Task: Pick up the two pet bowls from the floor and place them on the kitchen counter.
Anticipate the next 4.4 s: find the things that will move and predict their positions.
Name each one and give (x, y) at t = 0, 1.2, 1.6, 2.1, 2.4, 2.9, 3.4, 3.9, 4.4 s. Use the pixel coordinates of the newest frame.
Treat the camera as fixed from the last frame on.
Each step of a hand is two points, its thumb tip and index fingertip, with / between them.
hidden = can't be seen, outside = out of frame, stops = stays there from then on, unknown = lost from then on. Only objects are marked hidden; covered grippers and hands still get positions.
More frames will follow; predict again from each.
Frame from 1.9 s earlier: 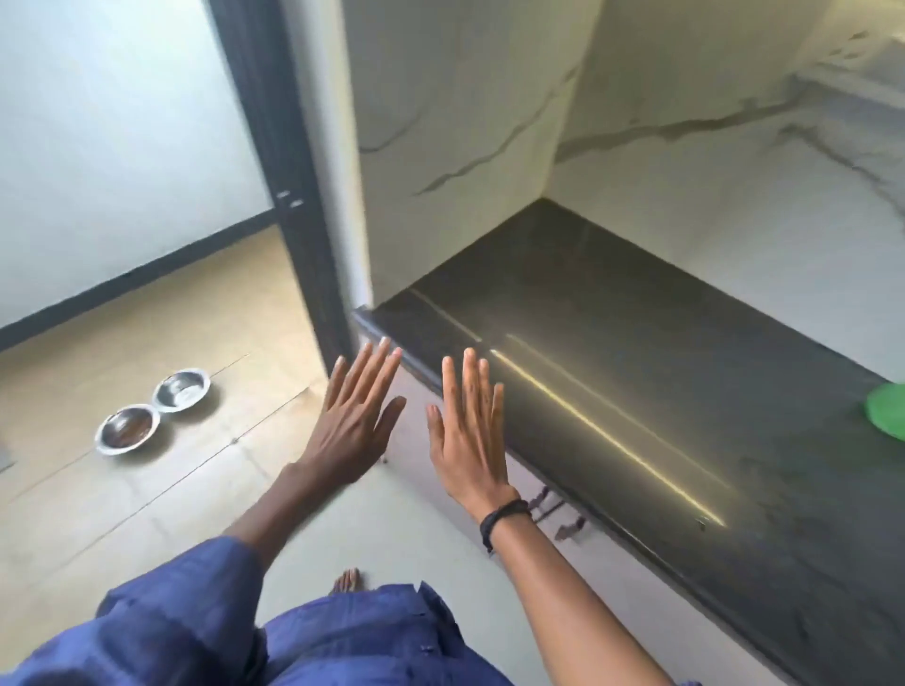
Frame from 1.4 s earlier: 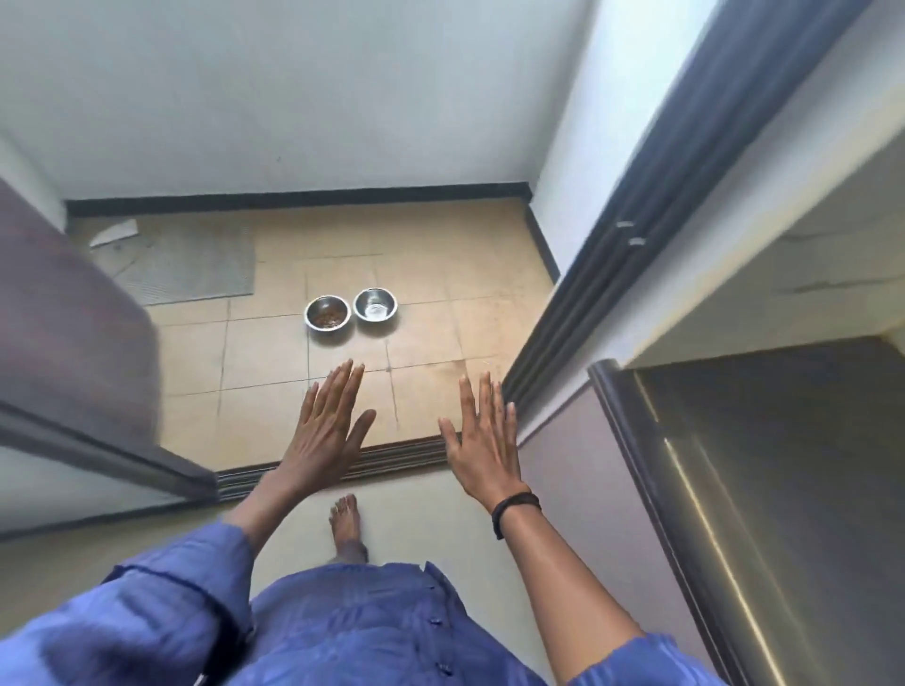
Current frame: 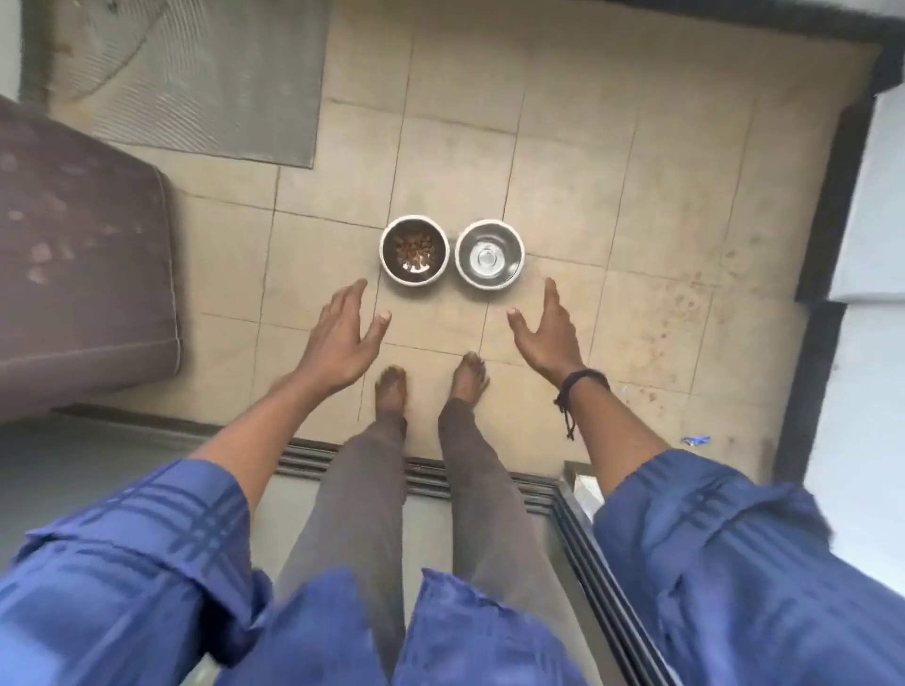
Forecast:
steel bowl with kibble: (414, 250) (394, 262) (361, 207) (313, 325) (278, 624) outside outside outside outside
steel water bowl: (489, 255) (506, 268) (550, 308) (650, 619) outside outside outside outside outside
left hand: (384, 313)/(361, 282) (372, 293)/(373, 285) (304, 262)/(302, 252) (206, 398)/(192, 413) (171, 681)/outside outside outside outside outside
right hand: (512, 311)/(550, 282) (508, 308)/(516, 302) (542, 383)/(554, 375) outside outside outside outside outside outside

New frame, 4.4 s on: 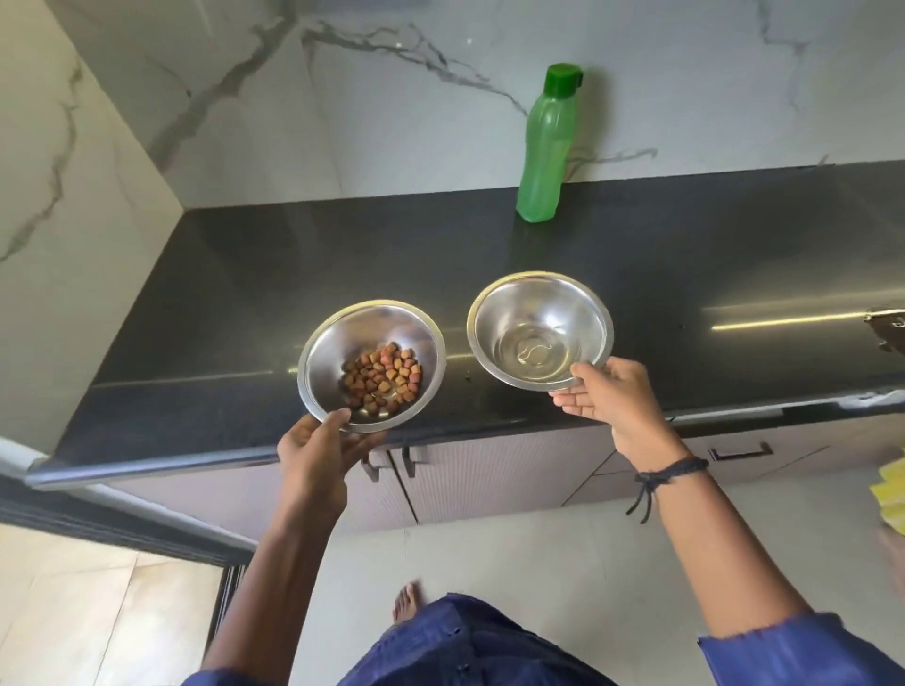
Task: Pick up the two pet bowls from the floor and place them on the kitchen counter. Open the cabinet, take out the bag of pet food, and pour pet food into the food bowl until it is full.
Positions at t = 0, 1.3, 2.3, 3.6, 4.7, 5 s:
steel bowl with kibble: (372, 365) (398, 307) (386, 284) stops
steel water bowl: (539, 330) (518, 289) (501, 266) stops
left hand: (349, 414)/(355, 413) (376, 335)/(378, 335) outside outside outside outside
right hand: (576, 366)/(569, 376) (538, 317)/(533, 330) outside outside outside outside

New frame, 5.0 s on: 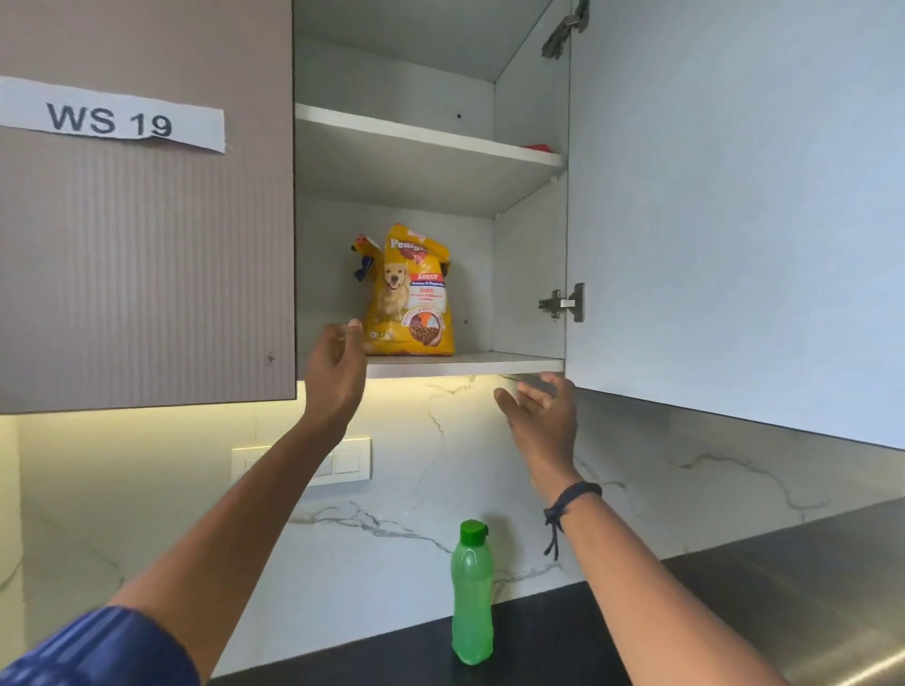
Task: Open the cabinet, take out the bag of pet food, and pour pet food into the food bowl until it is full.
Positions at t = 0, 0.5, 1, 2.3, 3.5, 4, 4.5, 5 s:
yellow Pedigree pet food bag: (407, 294) (407, 294) (409, 303) (235, 632) outside outside outside outside
left hand: (353, 319)/(360, 332) (380, 302)/(361, 301) (375, 305)/(355, 314) (212, 630)/(204, 620) outside outside outside outside
right hand: (499, 393)/(535, 378) (421, 336)/(471, 305) (413, 297)/(428, 301) (286, 608)/(284, 607) outside outside outside outside

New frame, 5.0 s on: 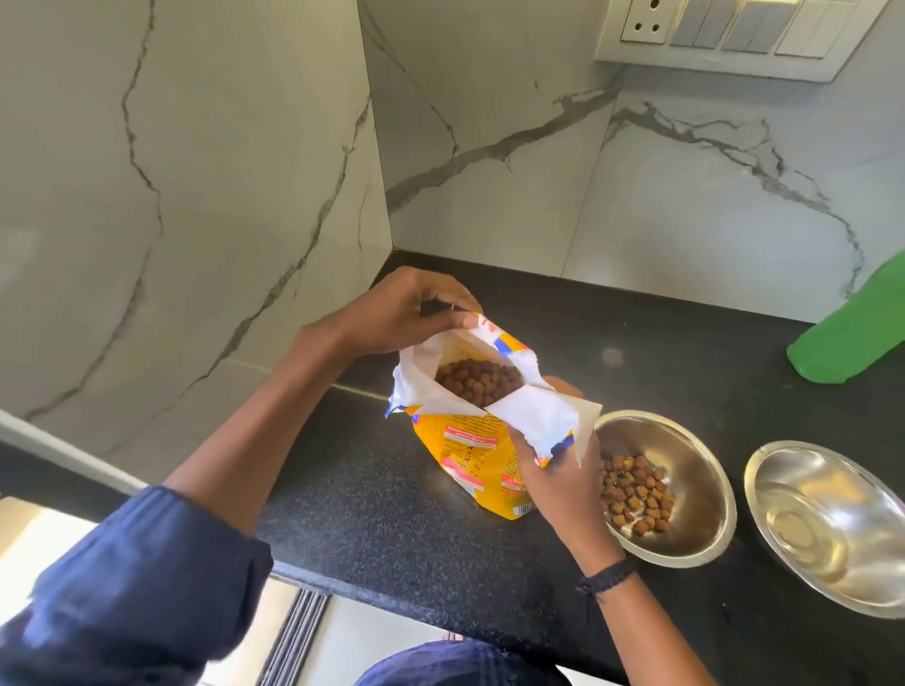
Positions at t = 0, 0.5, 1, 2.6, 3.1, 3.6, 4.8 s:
yellow Pedigree pet food bag: (481, 420) (481, 422) (478, 425) (508, 436) (713, 518) outside (890, 580)
left hand: (477, 318)/(478, 316) (493, 320)/(490, 322) (469, 329)/(459, 316) (426, 300)/(467, 257) unknown
right hand: (510, 433)/(537, 397) (503, 427)/(565, 365) (494, 430)/(553, 360) (567, 414)/(582, 403) unknown

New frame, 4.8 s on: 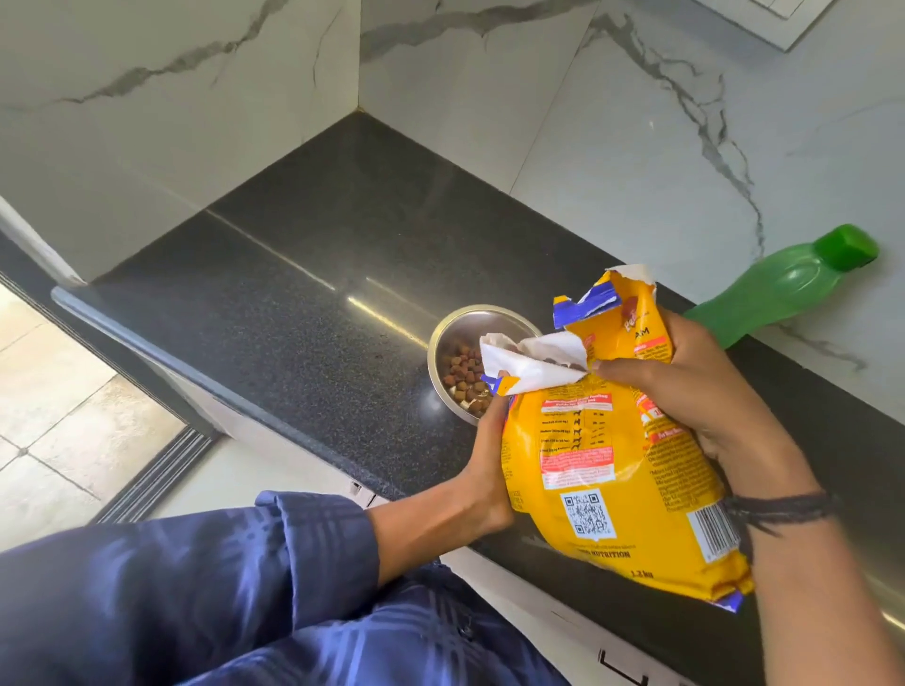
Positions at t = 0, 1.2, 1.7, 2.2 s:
right hand: (589, 362)/(599, 326) (565, 348)/(571, 334) (578, 347)/(585, 336) (581, 354)/(579, 340)

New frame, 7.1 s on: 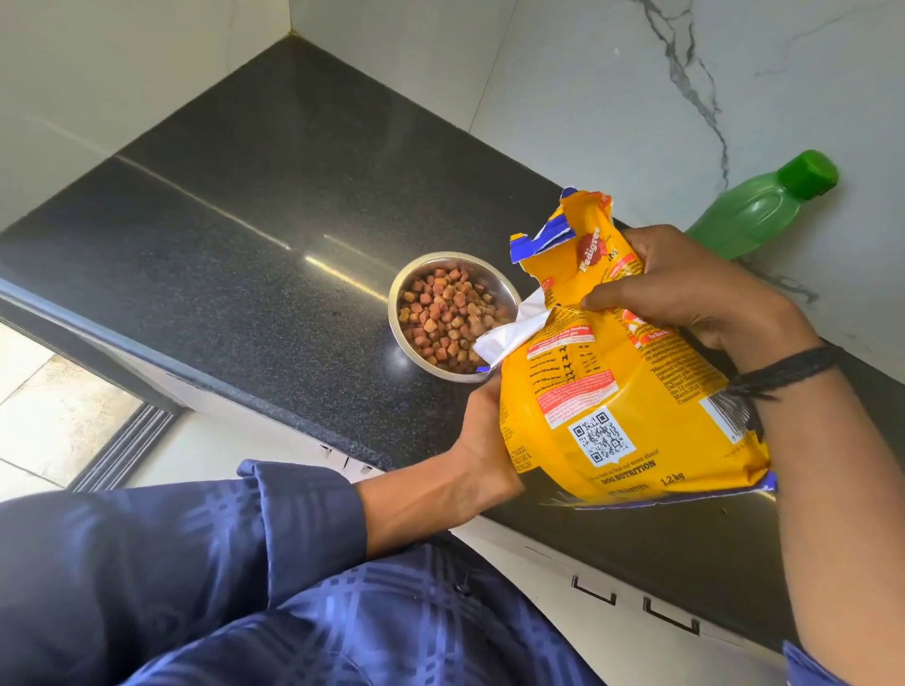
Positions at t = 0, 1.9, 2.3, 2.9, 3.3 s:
yellow Pedigree pet food bag: (615, 368) (605, 368) (603, 360) (591, 347) (587, 346)
right hand: (572, 298)/(571, 270) (563, 295)/(548, 279) (565, 294)/(553, 281) (552, 274)/(544, 254) (545, 274)/(541, 255)

